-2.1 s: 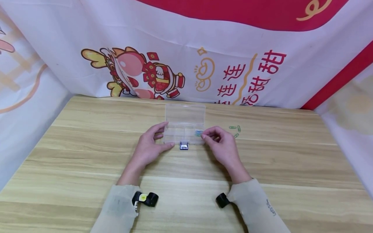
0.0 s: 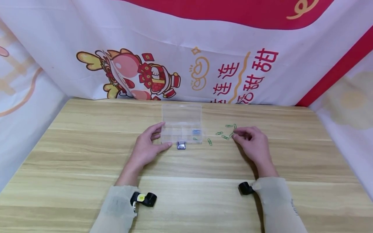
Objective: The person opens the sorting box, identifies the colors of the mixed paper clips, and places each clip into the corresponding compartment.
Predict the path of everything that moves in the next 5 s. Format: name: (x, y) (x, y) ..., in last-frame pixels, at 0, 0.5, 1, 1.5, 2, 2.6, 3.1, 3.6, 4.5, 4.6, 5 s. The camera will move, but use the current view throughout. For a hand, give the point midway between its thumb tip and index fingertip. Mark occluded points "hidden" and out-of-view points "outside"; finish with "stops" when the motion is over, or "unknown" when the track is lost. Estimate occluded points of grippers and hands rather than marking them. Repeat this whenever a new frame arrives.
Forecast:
green paper clip: (231, 134) (232, 135) (230, 134) (231, 132) (232, 129) (229, 126) (223, 127) (214, 129) (201, 132) (200, 133) (198, 135)
right hand: (232, 132) (230, 133) (231, 134) (232, 132) (233, 130) (230, 126) (225, 127) (217, 130) (203, 133) (202, 134) (200, 135)

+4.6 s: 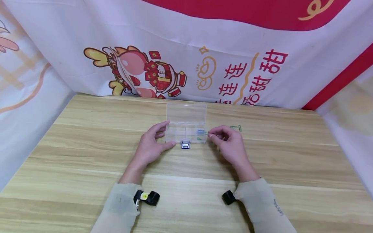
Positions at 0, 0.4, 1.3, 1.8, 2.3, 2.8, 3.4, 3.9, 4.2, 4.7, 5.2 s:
green paper clip: (230, 138) (230, 138) (230, 138) (230, 138) (230, 138) (230, 138) (229, 138) (229, 137) (229, 138) (229, 138) (236, 131)
right hand: (207, 134) (204, 136) (204, 136) (219, 135) (234, 135) (233, 136) (230, 138) (230, 139) (230, 139) (231, 139) (236, 132)

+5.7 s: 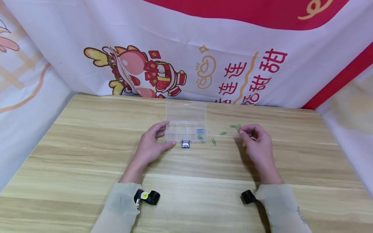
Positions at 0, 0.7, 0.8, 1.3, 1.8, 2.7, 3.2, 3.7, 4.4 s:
green paper clip: (237, 128) (226, 130) (223, 130) (212, 132) (205, 134) (203, 134) (202, 136) hidden hidden
right hand: (238, 128) (227, 131) (224, 132) (213, 133) (206, 135) (204, 135) (204, 135) (210, 134) (241, 131)

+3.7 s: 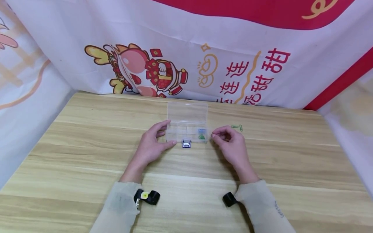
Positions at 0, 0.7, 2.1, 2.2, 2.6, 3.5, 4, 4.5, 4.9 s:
green paper clip: (215, 141) (215, 141) (215, 141) (213, 141) (213, 141) (218, 139) (225, 132) (226, 131) (221, 132)
right hand: (211, 133) (243, 131) (215, 142) (215, 142) (216, 142) (218, 139) (225, 134) (227, 132) (221, 132)

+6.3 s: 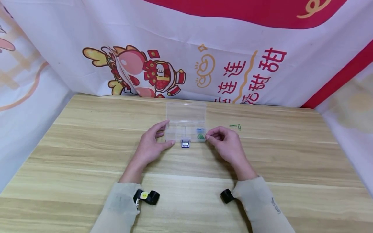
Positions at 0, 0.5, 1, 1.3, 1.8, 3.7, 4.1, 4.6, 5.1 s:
right hand: (204, 135) (203, 137) (208, 136) (225, 132) (238, 133) (226, 132) (226, 132) (225, 129) (225, 129)

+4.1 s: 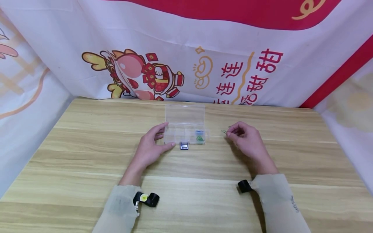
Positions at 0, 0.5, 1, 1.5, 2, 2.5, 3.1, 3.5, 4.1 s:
green paper clip: (224, 132) (223, 129) (222, 129) (212, 131) (204, 132) (201, 135) (201, 136) (201, 136) (202, 138)
right hand: (225, 133) (224, 130) (223, 130) (214, 132) (206, 133) (203, 134) (202, 135) (202, 135) (228, 128)

